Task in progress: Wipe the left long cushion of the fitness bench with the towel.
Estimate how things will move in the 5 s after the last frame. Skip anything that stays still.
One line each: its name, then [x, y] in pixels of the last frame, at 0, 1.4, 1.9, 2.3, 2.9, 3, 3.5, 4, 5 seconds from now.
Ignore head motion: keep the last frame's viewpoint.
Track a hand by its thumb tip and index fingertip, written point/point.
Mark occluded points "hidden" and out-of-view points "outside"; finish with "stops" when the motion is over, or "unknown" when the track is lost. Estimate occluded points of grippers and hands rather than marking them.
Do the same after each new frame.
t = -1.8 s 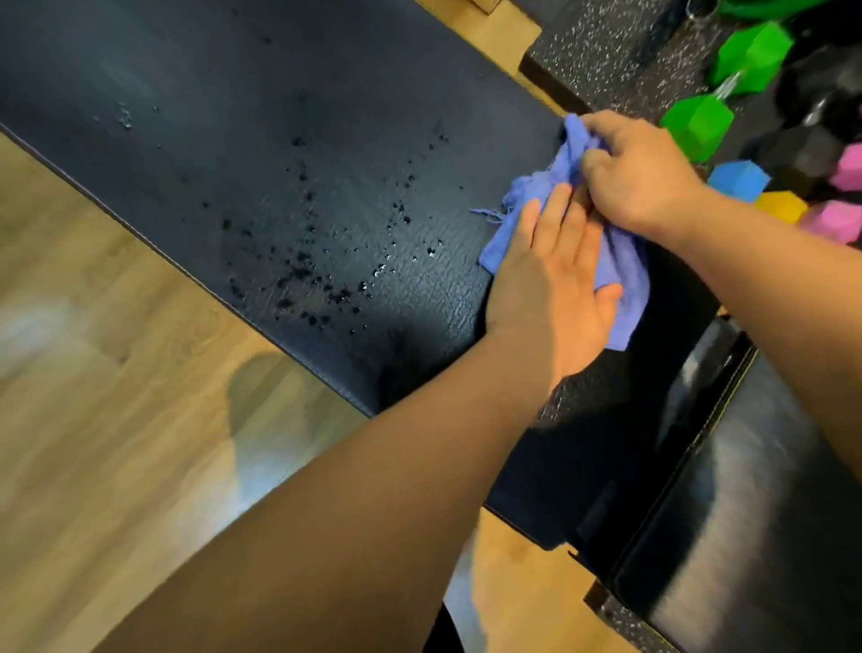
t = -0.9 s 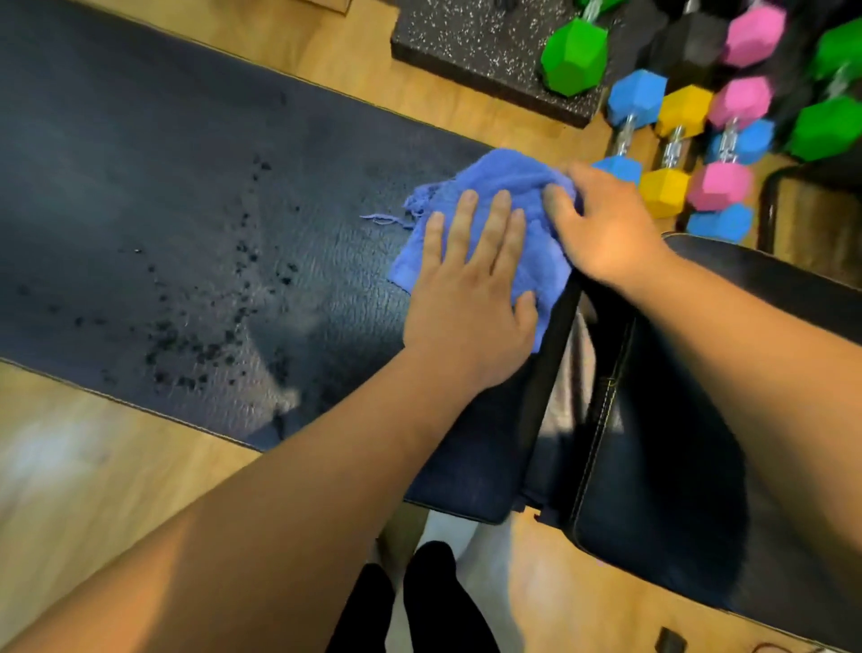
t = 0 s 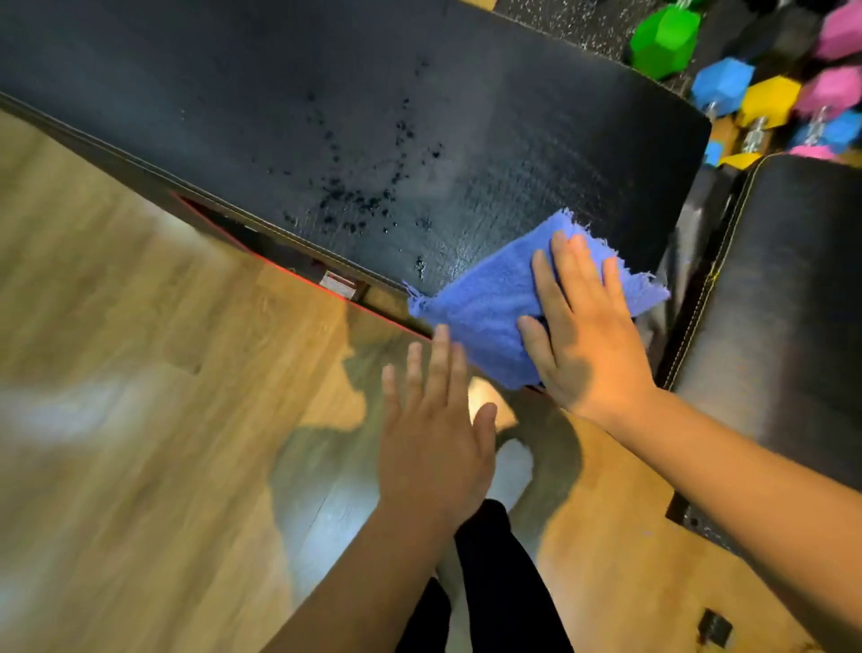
blue towel: [525, 299] hidden [650, 131] [606, 235] [555, 263] [521, 255] [380, 214] [375, 166] [375, 157]

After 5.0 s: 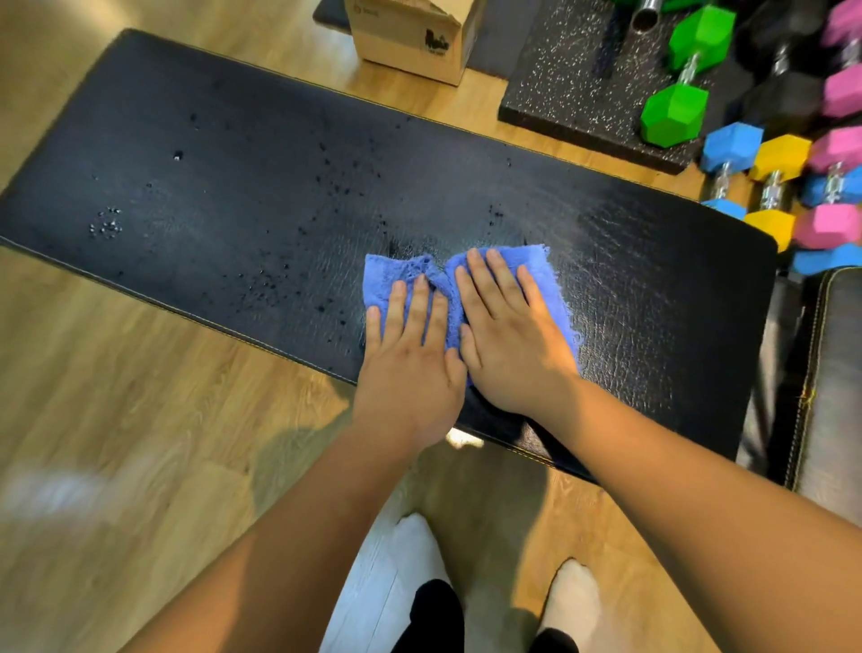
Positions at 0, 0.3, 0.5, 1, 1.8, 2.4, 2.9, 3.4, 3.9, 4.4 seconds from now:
blue towel: [461, 312] [461, 383] [462, 397] [464, 254] [482, 197] [480, 314] [501, 158] [558, 164] [579, 175] [335, 107]
left hand: [449, 346]/[434, 296] [451, 432]/[434, 376] [459, 435]/[434, 393] [460, 260]/[444, 221] [469, 213]/[461, 172] [466, 343]/[458, 314] [493, 166]/[487, 135] [551, 171]/[545, 170] [576, 159]/[556, 174] [337, 90]/[325, 105]
right hand: [466, 323]/[469, 268] [468, 408]/[471, 345] [468, 422]/[469, 365] [465, 260]/[473, 212] [482, 207]/[493, 160] [482, 320]/[489, 273] [502, 162]/[516, 157] [558, 170]/[564, 189] [576, 162]/[591, 194] [339, 86]/[355, 106]

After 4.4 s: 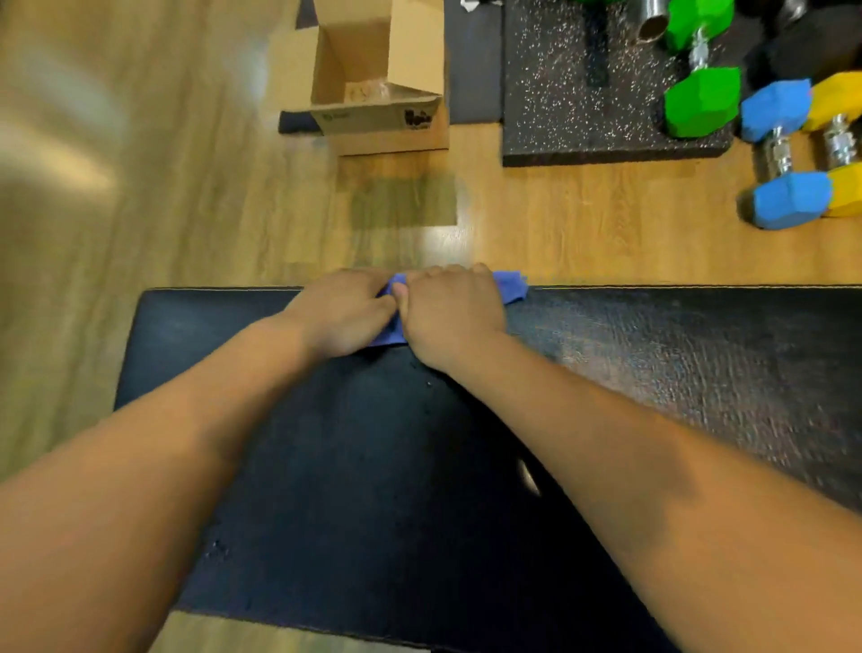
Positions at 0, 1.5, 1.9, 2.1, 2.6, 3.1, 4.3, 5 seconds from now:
blue towel: [401, 303] [485, 306] [511, 304] [515, 311] [383, 314] [242, 306] [279, 309] [236, 461]
left hand: [400, 287]/[390, 305] [483, 295]/[462, 300] [509, 295]/[490, 299] [512, 301]/[487, 301] [359, 296]/[366, 294] [223, 290]/[234, 293] [268, 295]/[273, 284] [223, 492]/[233, 444]
right hand: [401, 282]/[417, 285] [491, 282]/[489, 293] [527, 291]/[527, 286] [533, 296]/[531, 273] [394, 291]/[418, 299] [234, 294]/[273, 313] [278, 290]/[307, 278] [236, 490]/[260, 416]

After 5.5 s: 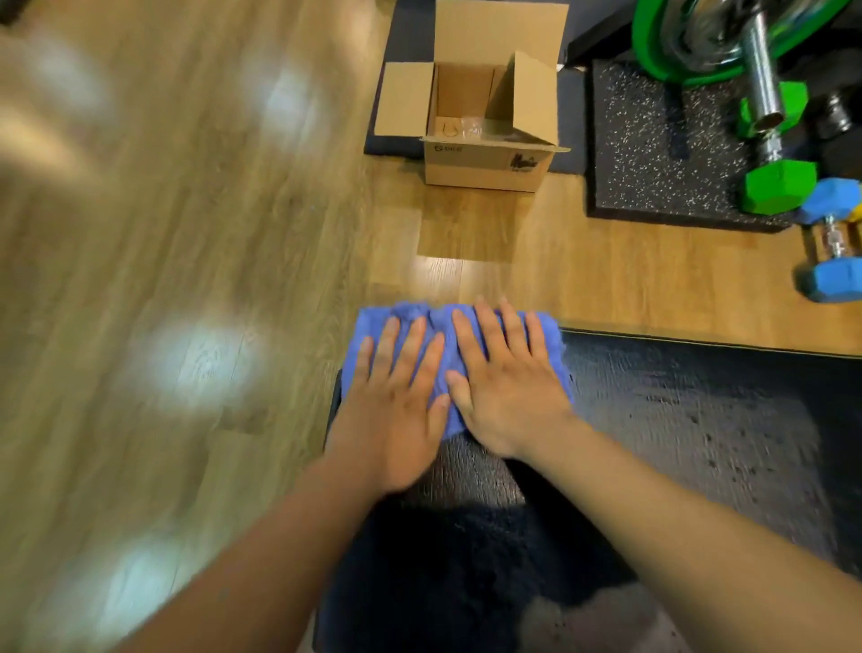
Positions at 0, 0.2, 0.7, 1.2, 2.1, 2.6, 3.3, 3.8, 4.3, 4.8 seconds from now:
blue towel: [451, 366] [434, 330] [475, 349] [548, 347] [722, 364] [451, 330] [359, 369] [345, 579] [387, 540] [395, 470]
left hand: [440, 394]/[430, 342] [428, 333]/[411, 310] [478, 339]/[462, 320] [562, 335]/[539, 327] [717, 342]/[686, 334] [452, 309]/[439, 323] [344, 407]/[367, 377] [316, 640]/[332, 600] [384, 578]/[333, 504] [361, 513]/[333, 450]
right hand: [453, 370]/[463, 317] [435, 320]/[451, 311] [494, 325]/[503, 329] [558, 328]/[563, 338] [749, 341]/[759, 358] [451, 309]/[463, 324] [345, 352]/[353, 319] [301, 581]/[306, 511] [391, 581]/[395, 507] [380, 490]/[386, 423]

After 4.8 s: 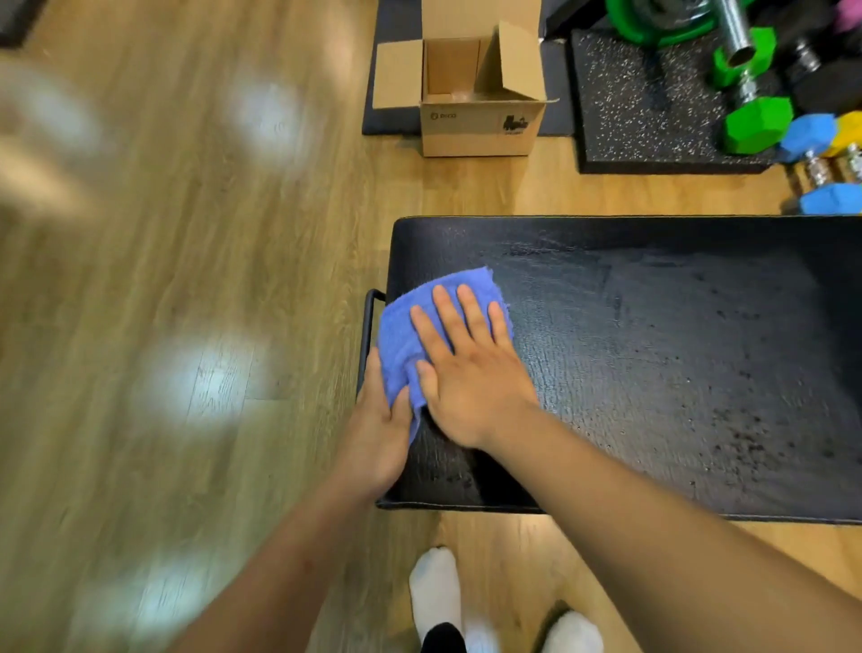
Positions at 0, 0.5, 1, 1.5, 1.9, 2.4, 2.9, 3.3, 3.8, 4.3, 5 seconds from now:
blue towel: [434, 343] [437, 480] [447, 467] [454, 312] [453, 261] [507, 463] [506, 253] [571, 413] [585, 278] [702, 455] [741, 345]
left hand: [406, 383]/[375, 334] [446, 522]/[459, 455] [435, 516]/[425, 452] [449, 330]/[430, 278] [453, 293]/[438, 236] [557, 530]/[532, 455] [556, 292]/[540, 224] [624, 468]/[602, 392] [641, 325]/[623, 250] [759, 523]/[727, 436] [796, 406]/[771, 323]
right hand: [422, 358]/[422, 303] [429, 536]/[429, 464] [451, 505]/[486, 453] [459, 332]/[483, 281] [450, 282]/[469, 237] [548, 498]/[563, 440] [529, 250]/[556, 207] [607, 433]/[624, 378] [618, 266]/[636, 229] [767, 483]/[749, 420] [784, 363]/[792, 316]

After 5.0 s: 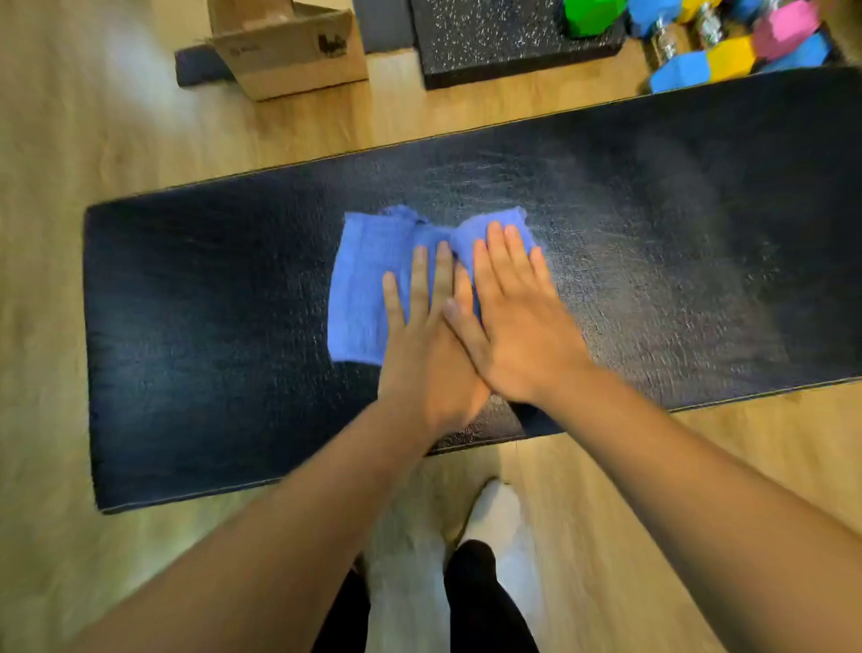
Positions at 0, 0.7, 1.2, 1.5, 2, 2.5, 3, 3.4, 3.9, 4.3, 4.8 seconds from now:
blue towel: [431, 283] [475, 161] [544, 307] [558, 140] [559, 308] [573, 303] [625, 177] [606, 303] [618, 242] [652, 142] [736, 323]
left hand: [490, 334]/[462, 254] [528, 219]/[525, 128] [595, 378]/[584, 299] [630, 195]/[622, 116] [611, 369]/[600, 292] [616, 366]/[610, 293] [644, 194]/[654, 145] [624, 336]/[626, 292] [645, 277]/[649, 216] [678, 164]/[669, 111] [772, 370]/[748, 312]
right hand: [452, 298]/[486, 242] [489, 154]/[519, 119] [567, 330]/[591, 297] [583, 111]/[592, 111] [572, 319]/[593, 288] [605, 321]/[619, 285] [671, 201]/[718, 160] [648, 335]/[693, 297] [652, 265]/[672, 209] [687, 149]/[700, 88] [792, 343]/[797, 284]

